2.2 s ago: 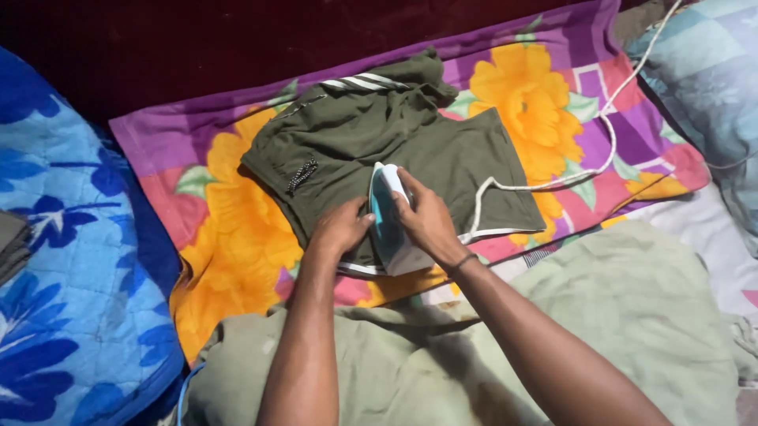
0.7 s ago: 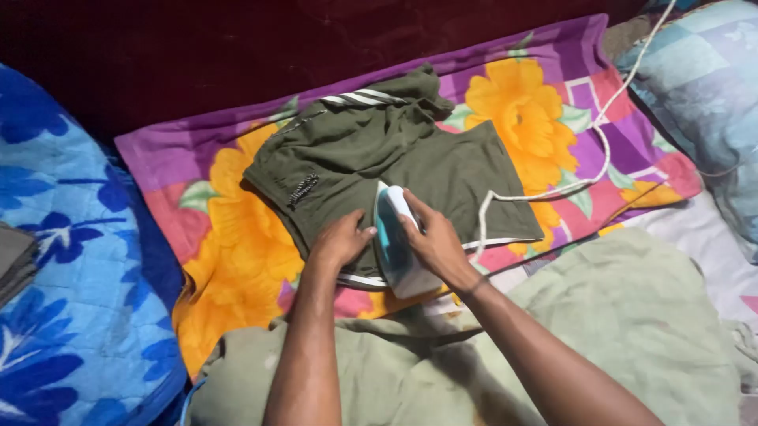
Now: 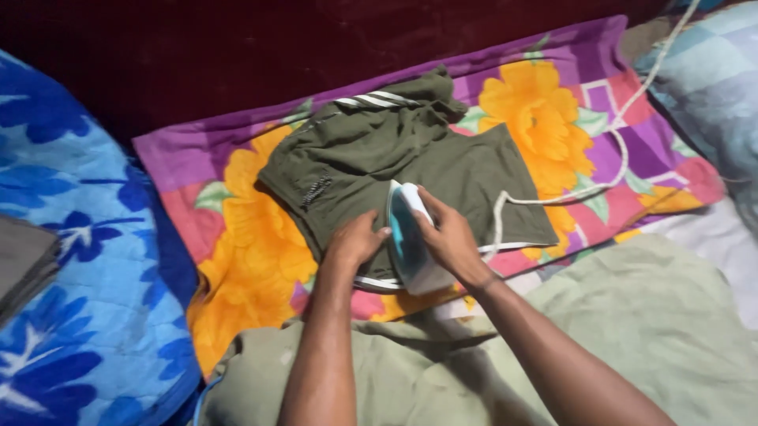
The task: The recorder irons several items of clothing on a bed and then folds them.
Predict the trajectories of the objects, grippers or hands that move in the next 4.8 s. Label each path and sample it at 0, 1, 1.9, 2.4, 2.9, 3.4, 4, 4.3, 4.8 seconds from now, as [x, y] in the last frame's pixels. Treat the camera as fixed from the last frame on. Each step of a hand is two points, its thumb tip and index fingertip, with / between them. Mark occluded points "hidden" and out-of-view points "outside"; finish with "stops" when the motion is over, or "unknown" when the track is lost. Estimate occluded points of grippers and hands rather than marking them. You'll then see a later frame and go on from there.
white and teal corded iron: [415, 238] [416, 246] [427, 248] [431, 251] [436, 251] [443, 244] [442, 224] [453, 238] [455, 235]
right hand: [416, 215]/[421, 190] [421, 225]/[424, 199] [430, 222]/[434, 195] [433, 224]/[437, 197] [438, 223]/[441, 195] [445, 217]/[450, 190] [448, 202]/[454, 178] [455, 213]/[463, 187] [460, 211]/[467, 186]

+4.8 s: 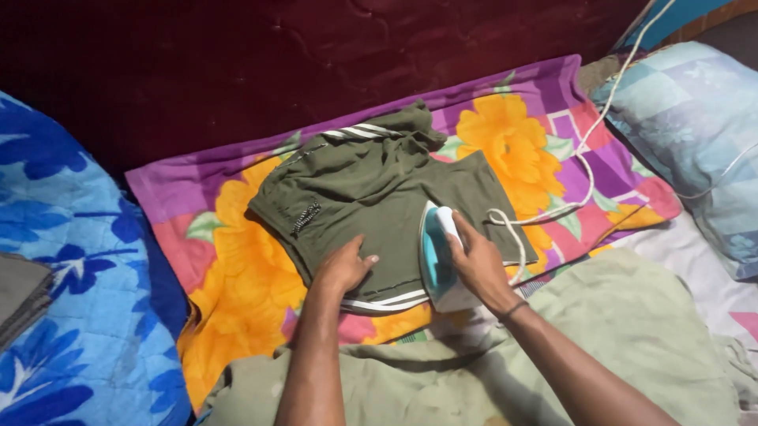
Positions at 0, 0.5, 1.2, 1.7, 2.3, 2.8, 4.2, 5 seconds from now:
white and teal corded iron: [445, 257] [451, 255] [453, 234] [459, 239] [471, 246] [477, 250] [470, 219] [469, 250]
left hand: [375, 259]/[360, 236] [375, 260]/[360, 237] [374, 258]/[359, 236] [374, 260]/[358, 237] [374, 261]/[360, 239] [376, 261]/[362, 240] [359, 288]/[367, 281] [532, 299]/[549, 293]
right hand: [449, 233]/[455, 209] [453, 231]/[459, 208] [458, 208]/[465, 187] [465, 215]/[471, 193] [475, 223]/[480, 200] [479, 230]/[485, 206] [472, 197]/[478, 176] [473, 227]/[478, 202]

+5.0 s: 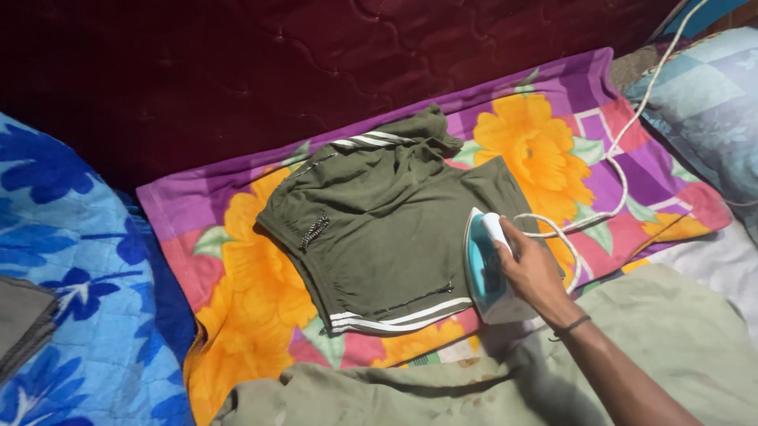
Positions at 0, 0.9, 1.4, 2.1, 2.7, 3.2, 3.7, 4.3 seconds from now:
white and teal corded iron: [494, 266] [498, 257] [488, 256] [483, 258] [478, 245] stops
left hand: outside [419, 270]/[391, 250] [417, 262]/[380, 252] [415, 267]/[380, 257] [411, 269]/[378, 259] stops
right hand: [499, 243]/[504, 215] [501, 235]/[501, 210] [493, 241]/[484, 213] [487, 255]/[478, 221] [480, 236]/[474, 204] [479, 235]/[474, 204] [479, 238]/[473, 207] [481, 231]/[478, 202]

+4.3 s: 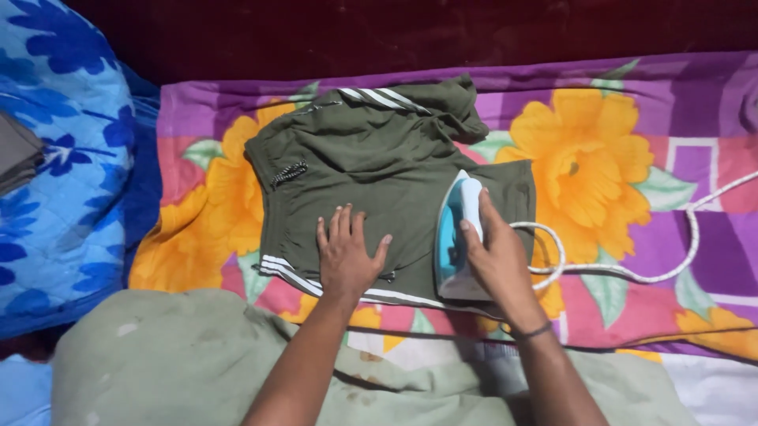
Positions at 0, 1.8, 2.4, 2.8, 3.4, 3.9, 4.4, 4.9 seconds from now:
white and teal corded iron: [464, 238] [470, 237] [470, 237] [470, 237] [481, 237] [491, 260] [501, 245] [514, 229]

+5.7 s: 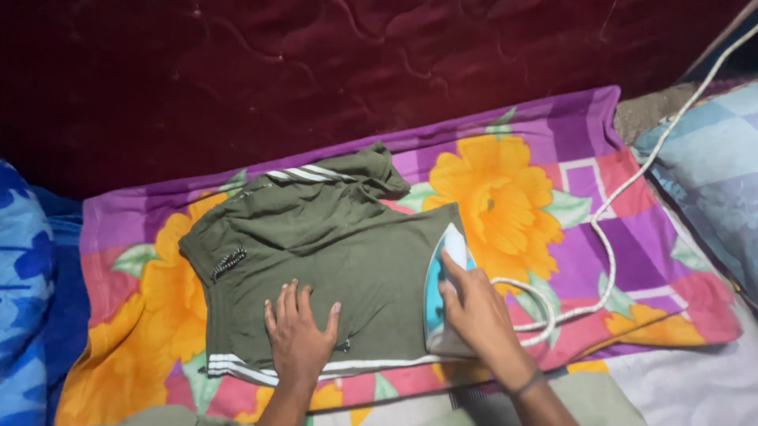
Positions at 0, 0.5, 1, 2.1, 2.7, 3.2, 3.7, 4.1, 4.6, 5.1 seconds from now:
white and teal corded iron: [451, 291] [455, 280] [438, 292] [442, 268] [443, 293] [440, 292] [410, 315] [406, 316] [403, 327] [404, 335]
left hand: [334, 305]/[305, 287] [337, 312]/[307, 292] [337, 307]/[306, 287] [334, 309]/[304, 291] [334, 310]/[304, 292] [332, 309]/[302, 291] [332, 310]/[301, 292] [332, 310]/[301, 291] [332, 314]/[300, 286] [342, 324]/[296, 286]
right hand: [443, 288]/[446, 252] [447, 281]/[451, 248] [427, 289]/[428, 262] [431, 266]/[435, 237] [427, 293]/[430, 257] [426, 294]/[430, 260] [399, 319]/[395, 284] [391, 322]/[387, 287] [391, 334]/[384, 298] [392, 341]/[385, 305]

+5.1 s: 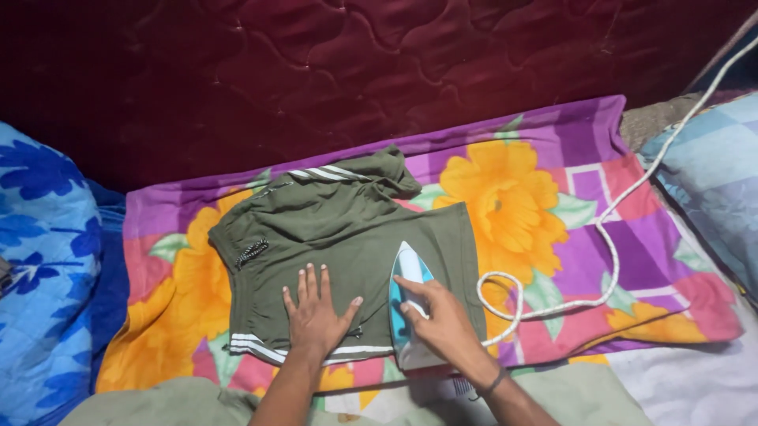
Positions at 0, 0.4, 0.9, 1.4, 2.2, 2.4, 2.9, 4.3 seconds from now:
white and teal corded iron: [413, 306] [415, 289] [421, 313] [420, 291] [409, 267] [408, 293] [414, 298] [427, 288]
left hand: [359, 299]/[319, 264] [360, 314]/[330, 277] [364, 299]/[332, 273] [362, 273]/[344, 305] [349, 254]/[345, 302] [347, 254]/[343, 301] [349, 260]/[344, 305] [359, 262]/[351, 305]
right hand: [402, 309]/[397, 278] [403, 293]/[400, 264] [407, 314]/[401, 282] [409, 292]/[407, 263] [399, 272]/[397, 242] [400, 302]/[396, 269] [401, 304]/[397, 272] [413, 295]/[410, 273]

